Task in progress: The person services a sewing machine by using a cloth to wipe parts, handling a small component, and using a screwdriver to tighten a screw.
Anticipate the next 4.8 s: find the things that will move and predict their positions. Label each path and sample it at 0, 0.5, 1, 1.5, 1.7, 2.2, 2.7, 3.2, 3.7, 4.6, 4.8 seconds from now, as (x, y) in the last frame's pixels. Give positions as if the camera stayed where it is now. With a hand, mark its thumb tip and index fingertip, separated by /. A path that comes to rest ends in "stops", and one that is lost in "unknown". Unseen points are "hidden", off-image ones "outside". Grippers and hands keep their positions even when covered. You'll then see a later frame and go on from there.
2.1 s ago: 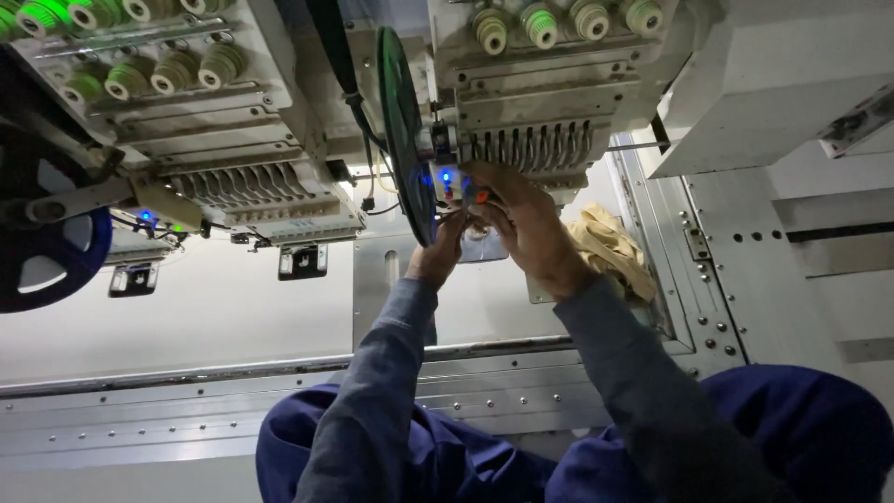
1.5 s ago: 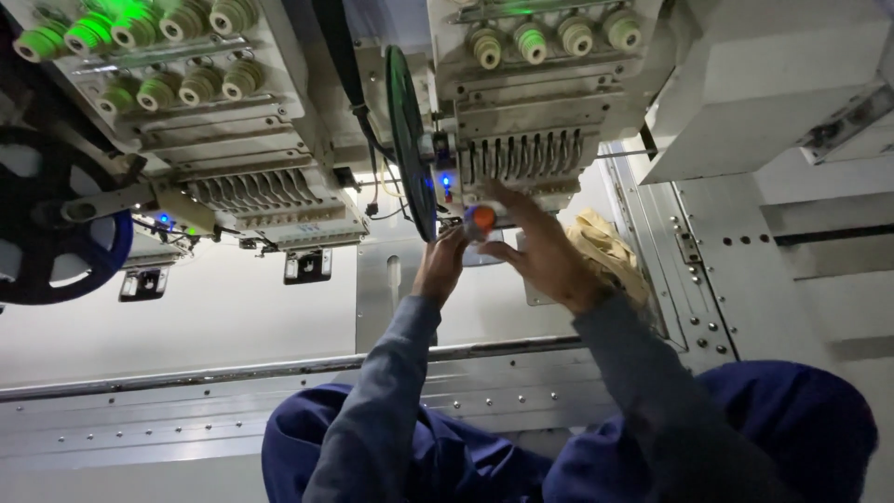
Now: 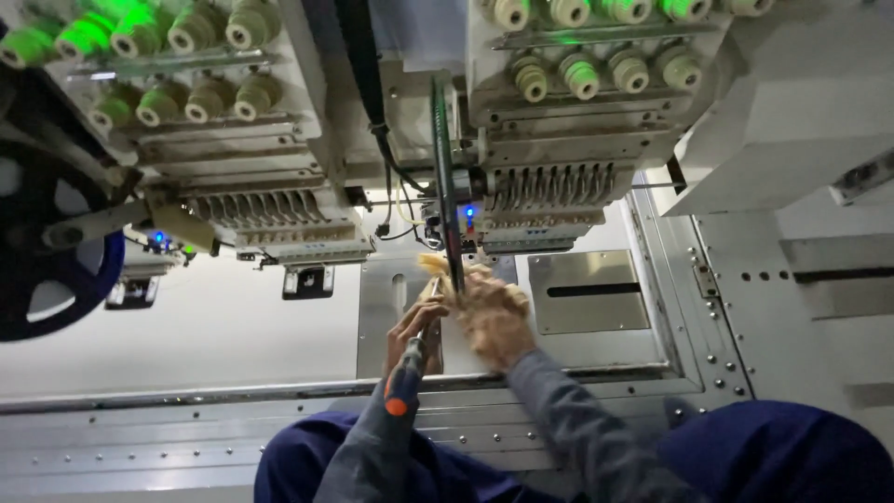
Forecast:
orange and black screwdriver: (412, 352) (424, 354) (423, 353) (429, 364) (444, 376) (482, 353) stops
yellow cloth: (478, 291) (516, 275) (520, 266) (512, 273) (505, 281) (506, 303) (463, 302) (413, 281) (400, 274) stops
left hand: (437, 314)/(448, 310) (439, 324)/(451, 310) (444, 316)/(449, 308) (442, 335)/(451, 324) (440, 340)/(450, 335) (436, 347)/(434, 343) (270, 356)/(268, 349) (341, 365)/(370, 321) (327, 378)/(361, 320) (340, 369)/(344, 358) (316, 377)/(318, 365)
right hand: (460, 317)/(456, 299) (509, 305)/(506, 287) (505, 283)/(509, 266) (494, 293)/(497, 270) (496, 305)/(496, 283) (480, 341)/(496, 306) (422, 345)/(453, 303) (364, 328)/(404, 277) (366, 320)/(393, 282) (370, 334)/(398, 277) (370, 331)/(398, 279)

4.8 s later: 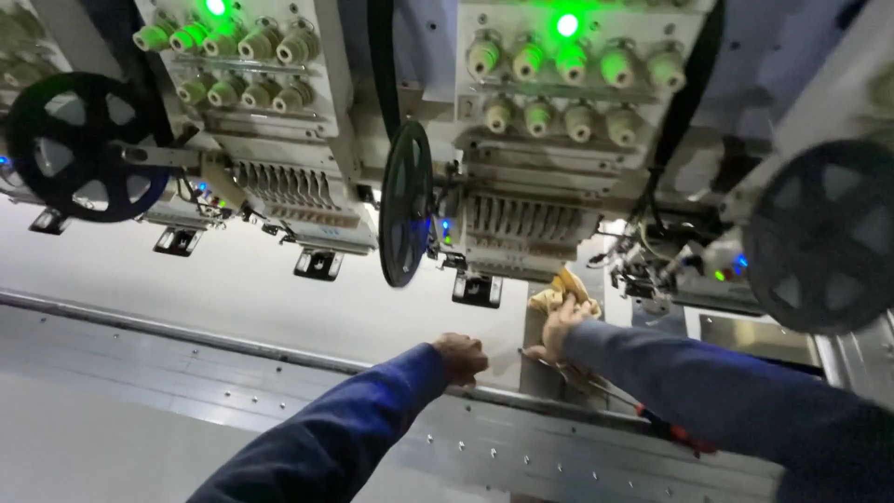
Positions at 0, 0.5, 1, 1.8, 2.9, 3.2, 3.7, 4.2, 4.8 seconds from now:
yellow cloth: (564, 300) (559, 311) (581, 314) (569, 320) stops
gray metal needle plate: hidden hidden hidden (479, 292) (474, 279) (473, 275) (471, 296) (417, 312) (427, 298)
left hand: (473, 382)/(474, 370) (403, 377)/(423, 354) (425, 359)/(435, 322) (425, 326)/(431, 287) (431, 325)/(437, 288) (429, 323)/(440, 298) (422, 307)/(426, 301) (402, 273)/(414, 277) (427, 341)/(418, 286)
right hand: (523, 351)/(559, 309) (537, 325)/(555, 286) (501, 315)/(531, 273) (511, 315)/(504, 294) (478, 289)/(485, 273) (487, 277)/(482, 269) (484, 308)/(478, 307) (437, 328)/(426, 314) (429, 321)/(426, 310)

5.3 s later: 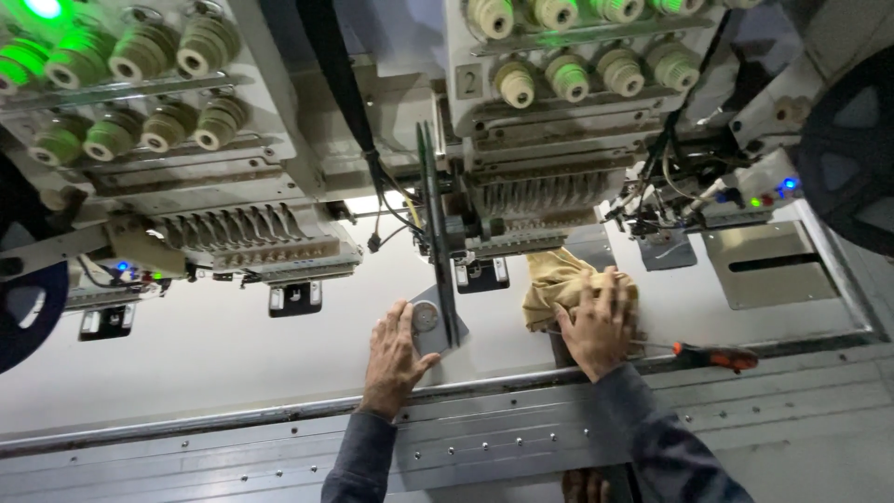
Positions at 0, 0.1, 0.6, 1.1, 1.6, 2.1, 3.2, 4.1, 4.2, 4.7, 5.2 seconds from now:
yellow cloth: (573, 289) (563, 285) (509, 271) (504, 273) (511, 273) (518, 276) (535, 295) (514, 275) (507, 272) (501, 270) (593, 288)
right hand: (556, 309)/(585, 272) (557, 295)/(561, 274) (473, 269)/(471, 270) (460, 286)/(454, 269) (466, 296)/(483, 263) (517, 287)/(512, 267) (491, 280)/(491, 294) (506, 294)/(495, 275) (484, 289)/(469, 273) (482, 296)/(467, 278) (565, 295)/(562, 293)

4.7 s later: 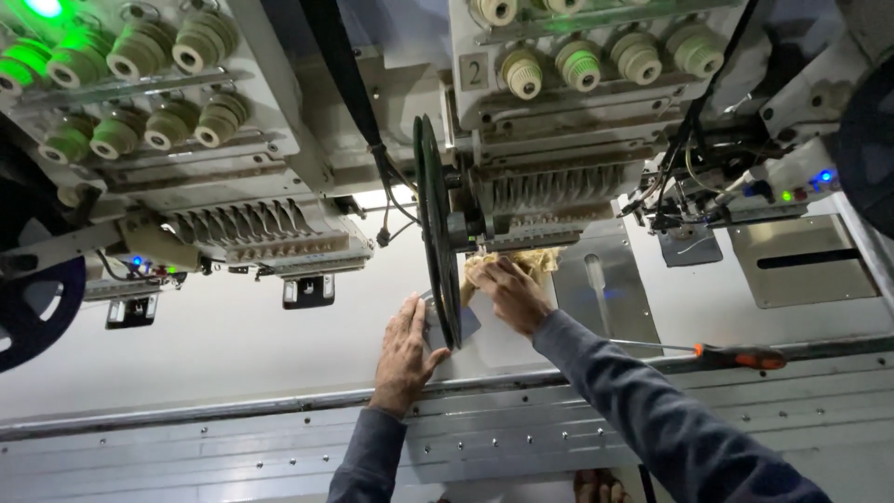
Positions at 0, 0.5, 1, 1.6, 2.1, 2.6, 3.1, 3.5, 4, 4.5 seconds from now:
yellow cloth: (514, 265) (610, 284) (650, 281) (650, 281) (650, 281) (564, 272) (526, 295) (475, 301) (506, 285) (574, 295)
gray metal needle plate: (441, 319) (451, 324) (487, 309) (493, 272) stops
left hand: (450, 353)/(422, 302) (451, 353)/(426, 297) (482, 347)/(468, 289) (455, 329)/(446, 307) (436, 333)/(431, 303) (426, 335)/(428, 306) (402, 332)/(413, 299) (404, 332)/(412, 304) (409, 332)/(417, 303) (511, 388)/(517, 390)
right hand: (495, 291)/(479, 273) (580, 292)/(577, 290) (481, 361)/(475, 318) (484, 308)/(482, 269) (532, 286)/(535, 270) (514, 298)/(514, 277) (478, 320)/(475, 303) (458, 339)/(453, 335) (481, 302)/(464, 284) (568, 309)/(544, 294)

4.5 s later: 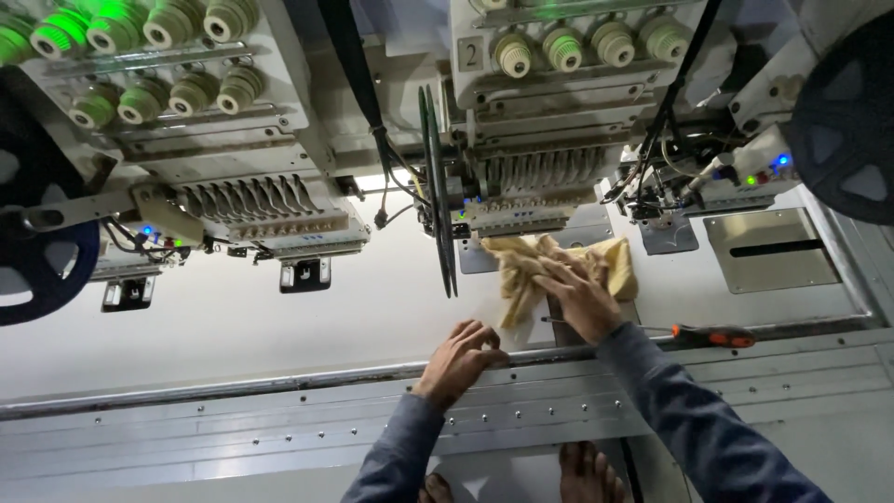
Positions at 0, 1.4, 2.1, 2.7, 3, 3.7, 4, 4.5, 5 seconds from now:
yellow cloth: (562, 274) (632, 289) stops
left hand: (501, 362)/(507, 363) (489, 341)/(490, 337) (477, 301)/(485, 278) (478, 301)/(487, 276) (477, 301)/(486, 272) (477, 299)/(485, 266) stops
right hand: (556, 290)/(533, 276) (510, 371)/(513, 371) (513, 356)/(511, 360) (508, 354)/(519, 350) (510, 358)/(516, 355) (516, 326)/(511, 325) (499, 257)/(503, 249) (498, 243)/(501, 241) (501, 248)/(503, 241)

